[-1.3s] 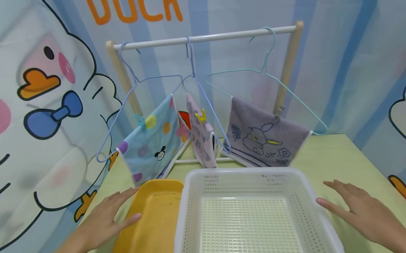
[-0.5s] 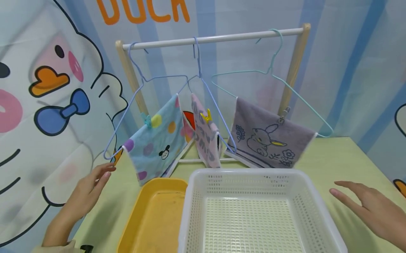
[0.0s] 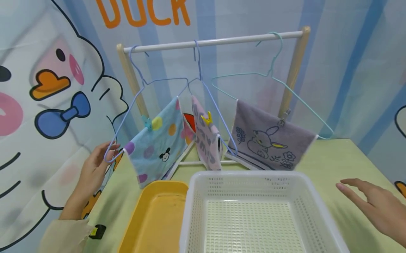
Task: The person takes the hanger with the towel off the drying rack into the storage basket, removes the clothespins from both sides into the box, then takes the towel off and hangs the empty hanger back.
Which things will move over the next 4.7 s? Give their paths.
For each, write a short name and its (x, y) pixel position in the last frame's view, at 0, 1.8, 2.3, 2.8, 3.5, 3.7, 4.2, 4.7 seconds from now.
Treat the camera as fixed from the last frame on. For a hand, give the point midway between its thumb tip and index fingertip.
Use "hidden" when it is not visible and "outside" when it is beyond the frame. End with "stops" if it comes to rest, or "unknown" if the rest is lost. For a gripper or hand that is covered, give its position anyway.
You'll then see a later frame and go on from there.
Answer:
mint green wire hanger: (269, 76) (269, 76) (269, 76) (269, 76) (272, 76) (272, 76) (278, 64) (287, 55)
purple rabbit towel: (271, 141) (271, 141) (271, 141) (271, 141) (273, 140) (276, 140) (282, 136) (289, 134)
gray clothespin: (285, 118) (285, 118) (285, 118) (285, 118) (288, 118) (290, 117) (297, 108) (306, 103)
left hand: (121, 146) (152, 118) stops

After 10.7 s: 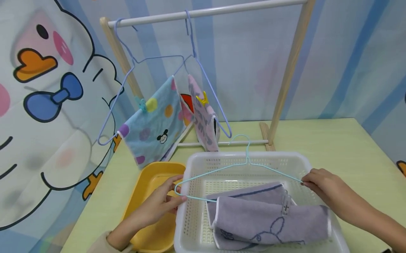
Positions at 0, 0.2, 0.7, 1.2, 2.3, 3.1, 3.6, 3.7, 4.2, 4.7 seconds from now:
gray clothespin: (286, 206) (286, 205) (284, 205) (284, 206) (286, 208) (288, 202) (286, 188) (284, 188) (270, 188) (229, 186)
right hand: (295, 181) (294, 182) (292, 182) (285, 174) (279, 193) (282, 189) (278, 186) (277, 185) (262, 184) (223, 186)

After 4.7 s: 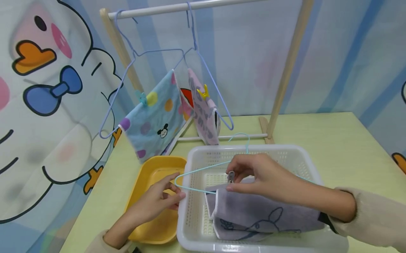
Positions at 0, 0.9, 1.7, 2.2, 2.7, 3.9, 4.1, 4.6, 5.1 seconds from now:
gray clothespin: (231, 178) (171, 160) hidden hidden hidden hidden hidden hidden hidden
right hand: (225, 178) (169, 163) (167, 162) (175, 161) (182, 168) (227, 173) (234, 172) (251, 170) (269, 163)

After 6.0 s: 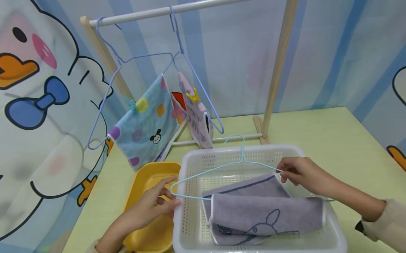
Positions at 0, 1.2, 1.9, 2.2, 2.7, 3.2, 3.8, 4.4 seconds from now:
left hand: (180, 184) (209, 179) (241, 192) (247, 196) (244, 198) (244, 198) (244, 194) (245, 191)

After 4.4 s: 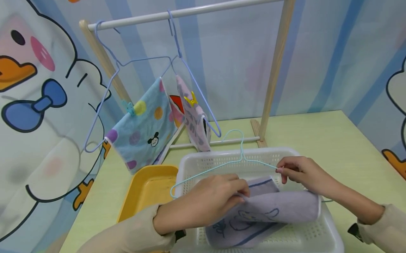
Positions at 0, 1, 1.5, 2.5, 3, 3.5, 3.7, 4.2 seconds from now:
mint green wire hanger: (242, 159) (246, 153) (250, 149) (257, 142) (263, 137) (268, 135) stops
purple rabbit towel: (263, 212) (267, 205) (247, 199) (224, 190) (216, 195) (226, 205) (230, 208) (235, 215)
left hand: (242, 194) (240, 175) (233, 163) (210, 145) (198, 146) unknown
right hand: (271, 168) (274, 163) (278, 160) (284, 155) (290, 152) (294, 151) stops

